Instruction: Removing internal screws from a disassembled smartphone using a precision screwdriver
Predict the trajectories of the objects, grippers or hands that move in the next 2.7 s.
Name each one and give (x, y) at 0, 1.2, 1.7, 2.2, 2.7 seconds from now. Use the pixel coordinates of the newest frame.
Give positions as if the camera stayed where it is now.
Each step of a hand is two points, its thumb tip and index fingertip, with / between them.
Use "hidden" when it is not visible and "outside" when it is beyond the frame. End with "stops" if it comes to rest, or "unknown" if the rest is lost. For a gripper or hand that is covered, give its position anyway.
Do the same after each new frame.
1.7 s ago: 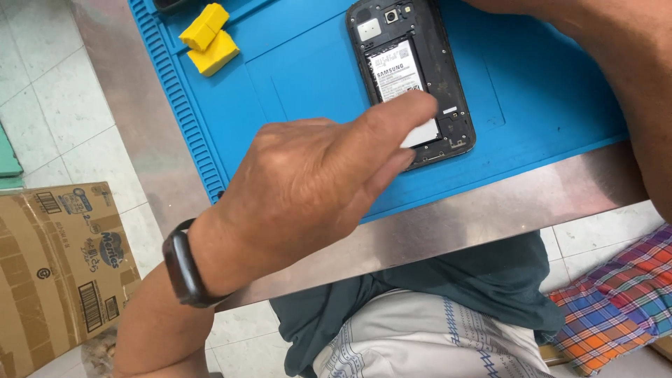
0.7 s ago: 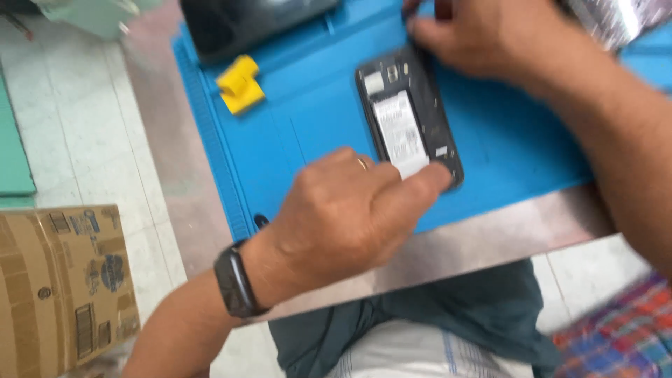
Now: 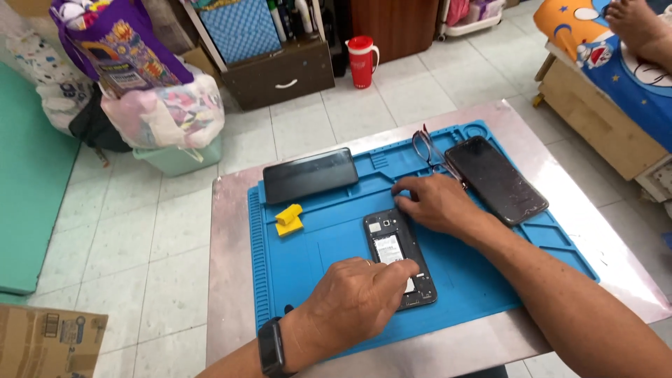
left hand: (402, 285)/(413, 270) (409, 299)/(410, 271) (414, 303)/(415, 276) (418, 302)/(416, 274) (413, 306)/(423, 282)

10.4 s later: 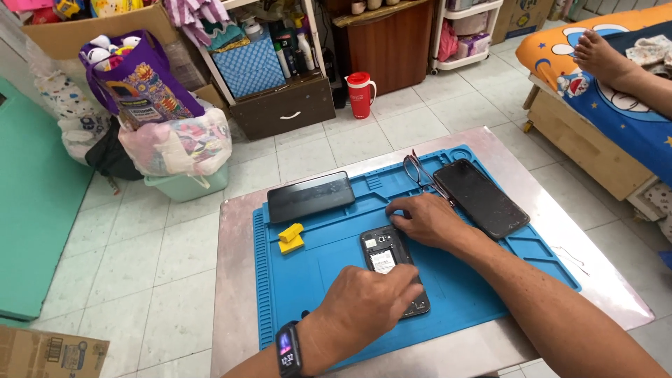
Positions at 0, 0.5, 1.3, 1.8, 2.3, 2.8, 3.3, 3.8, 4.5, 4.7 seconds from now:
left hand: (419, 293)/(411, 281) (425, 298)/(419, 279) (402, 297)/(420, 275) (419, 295)/(409, 283) (408, 293)/(416, 281) (417, 288)/(421, 281) (421, 296)/(429, 281) (410, 298)/(428, 276) (435, 306)/(429, 285) (435, 310)/(431, 288)
right hand: (394, 216)/(388, 214) (396, 215)/(389, 214) (405, 192)/(394, 186) unknown

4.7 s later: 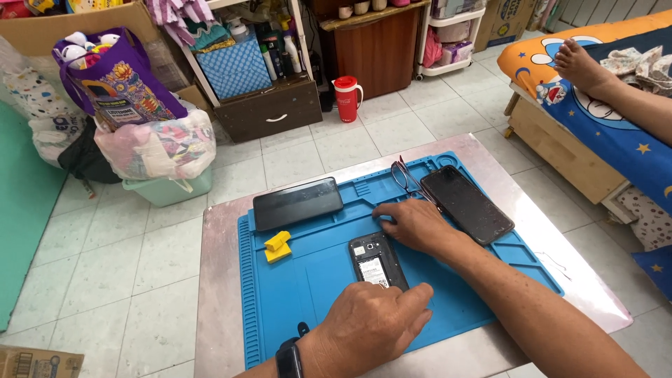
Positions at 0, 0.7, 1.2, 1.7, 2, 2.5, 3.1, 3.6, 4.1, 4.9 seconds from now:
left hand: (427, 320)/(423, 298) (409, 299)/(409, 287) (410, 309)/(427, 285) (422, 308)/(426, 285) (414, 315)/(428, 284) (400, 307)/(415, 287) (397, 306)/(416, 290) (415, 305)/(422, 298) (407, 303)/(422, 286) (404, 306)/(411, 279)
right hand: (385, 221)/(376, 215) (390, 216)/(382, 208) (379, 213)/(379, 186) (374, 214)/(378, 203) (390, 217)/(378, 205) (394, 213)/(382, 215) (387, 213)/(385, 210) (387, 215)/(391, 218) (387, 218)/(389, 220) (395, 222)/(378, 215)

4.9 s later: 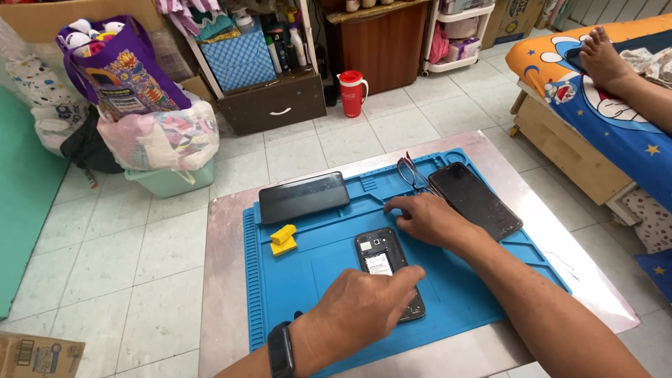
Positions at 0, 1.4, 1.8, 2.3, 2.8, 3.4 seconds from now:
left hand: (412, 302)/(419, 275) (413, 305)/(411, 292) (406, 304)/(421, 284) (400, 279)/(408, 270) (407, 273)/(413, 271) (409, 286)/(417, 275)
right hand: (402, 217)/(385, 211) (390, 219)/(384, 210) (390, 217)/(383, 210) (390, 213)/(385, 210) (395, 213)/(388, 207) (387, 216)/(386, 213)

